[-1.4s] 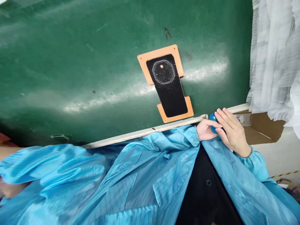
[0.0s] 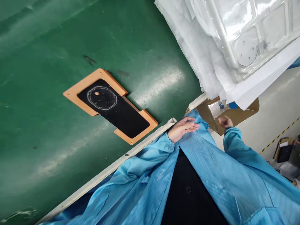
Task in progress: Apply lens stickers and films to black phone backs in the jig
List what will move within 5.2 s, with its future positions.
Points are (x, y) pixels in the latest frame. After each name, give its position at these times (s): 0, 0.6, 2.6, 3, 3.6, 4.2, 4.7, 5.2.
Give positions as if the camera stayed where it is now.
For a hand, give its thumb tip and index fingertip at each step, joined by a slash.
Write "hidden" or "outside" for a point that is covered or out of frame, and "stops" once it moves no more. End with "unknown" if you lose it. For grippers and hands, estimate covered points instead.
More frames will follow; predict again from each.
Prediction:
round silvery lens cover: hidden hidden hidden hidden hidden (86, 84) (104, 84) (99, 84)
blue octagonal protective film: hidden hidden outside (50, 98) (55, 87) (3, 42) (20, 46) (14, 42)
right hand: (220, 109)/(219, 106) (204, 119)/(207, 124) unknown

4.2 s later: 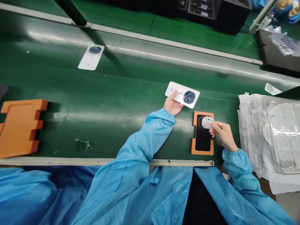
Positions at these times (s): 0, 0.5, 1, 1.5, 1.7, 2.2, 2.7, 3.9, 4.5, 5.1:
white phone back with grey inner side: (182, 94) (187, 97) (188, 97) (211, 108) (211, 110) (214, 111) (215, 113) (211, 112) (197, 105) (209, 127)
blue octagonal protective film: (189, 97) (194, 101) (197, 101) (224, 105) (223, 106) hidden hidden hidden (219, 118) (222, 117)
left hand: (179, 91)/(183, 90) (183, 93)/(187, 93) (188, 95)/(189, 95) (213, 111)/(214, 110) (211, 113)/(214, 109) (213, 116)/(218, 108) (215, 119)/(219, 110) (210, 118)/(214, 110) (198, 100)/(195, 98) (205, 128)/(215, 121)
right hand: (212, 124)/(212, 132) (208, 123)/(214, 129) (208, 127)/(204, 124) (218, 109)/(218, 109) (219, 110)/(218, 111) (219, 111)/(217, 112) (218, 112)/(217, 115) (215, 113)/(212, 115) (223, 120)/(222, 121) (226, 126)/(224, 123)

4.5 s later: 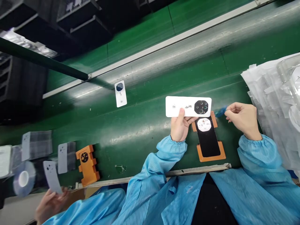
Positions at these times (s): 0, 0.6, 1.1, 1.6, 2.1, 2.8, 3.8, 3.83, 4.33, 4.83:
white phone back with grey inner side: (188, 107) (201, 137) (210, 139) (211, 137) (211, 137) (210, 137) (227, 117) (221, 110) (230, 108) (226, 73)
round silvery lens cover: (204, 124) hidden hidden hidden hidden hidden hidden hidden hidden (204, 99)
left hand: (182, 106)/(184, 100) (196, 139)/(205, 129) (203, 140)/(209, 134) (200, 136)/(204, 131) (199, 136)/(203, 131) (199, 138)/(206, 131) (201, 123)/(199, 110) (202, 119)/(201, 109) (206, 120)/(207, 119) (195, 105)/(197, 105)
right hand: (227, 113)/(226, 114) (230, 123)/(225, 120) (221, 136)/(210, 133) (220, 134)/(210, 132) (214, 132)/(203, 124) (216, 137)/(203, 126) (236, 122)/(220, 108) (237, 115)/(223, 100) (226, 109)/(210, 104) (233, 119)/(231, 91)

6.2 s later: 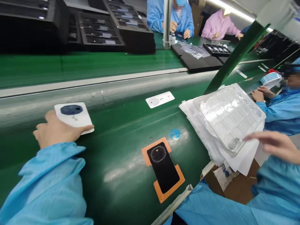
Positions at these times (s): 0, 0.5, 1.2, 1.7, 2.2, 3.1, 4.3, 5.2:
white phone back with grey inner side: (75, 117) (88, 126) (112, 143) (93, 137) (97, 139) (144, 153) (140, 151) (145, 147)
round silvery lens cover: hidden hidden (177, 167) (159, 153) (158, 153) hidden (159, 154) (159, 154)
blue octagonal protective film: (72, 109) (91, 124) (124, 147) (114, 135) (129, 135) (154, 166) hidden (156, 137)
right hand: (255, 143)/(245, 135) (270, 94)/(269, 95) (179, 154)/(176, 148) (164, 161)/(149, 163) (160, 163)/(154, 164) (148, 166)/(154, 159) (156, 144)/(157, 146) (160, 139)/(160, 140)

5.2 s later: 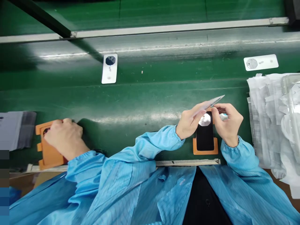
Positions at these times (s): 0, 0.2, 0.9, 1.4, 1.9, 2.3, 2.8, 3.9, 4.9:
white phone back with grey inner side: (208, 107) (210, 113) (209, 111) (181, 94) (208, 133) (208, 133) (207, 133) stops
blue octagonal protective film: (214, 103) (216, 104) (221, 108) (223, 109) stops
left hand: (204, 111)/(210, 103) (207, 121)/(214, 107) (207, 121)/(213, 106) (180, 100)/(182, 90) (201, 135)/(208, 129) (199, 136)/(207, 129) (196, 130)/(198, 126) (198, 133)/(204, 124) (197, 135)/(203, 124)
right hand: (217, 107)/(214, 108) (213, 108)/(211, 111) (211, 106)/(209, 110) (230, 115)/(233, 121) (221, 133)/(213, 129) (220, 132)/(211, 129) (214, 128)/(206, 122) (213, 132)/(203, 121) (211, 132)/(202, 123)

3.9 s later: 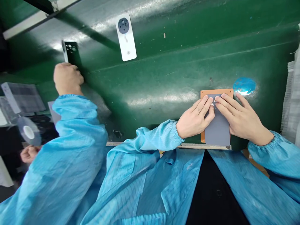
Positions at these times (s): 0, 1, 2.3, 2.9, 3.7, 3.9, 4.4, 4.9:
white phone back with grey inner side: (217, 121) (217, 120) (217, 120) (244, 116) (219, 121) (218, 121) (217, 120) (217, 119)
left hand: (206, 117)/(214, 108) (204, 120)/(213, 107) (206, 113)/(209, 101) (215, 106)/(212, 86) (207, 118)/(212, 112) (207, 116)/(213, 111) (206, 114)/(211, 111) (205, 124)/(212, 118)
right hand: (225, 116)/(213, 104) (222, 117)/(212, 106) (222, 116)/(210, 107) (231, 109)/(221, 97) (224, 116)/(211, 109) (225, 115)/(212, 107) (223, 116)/(212, 105) (229, 124)/(217, 111)

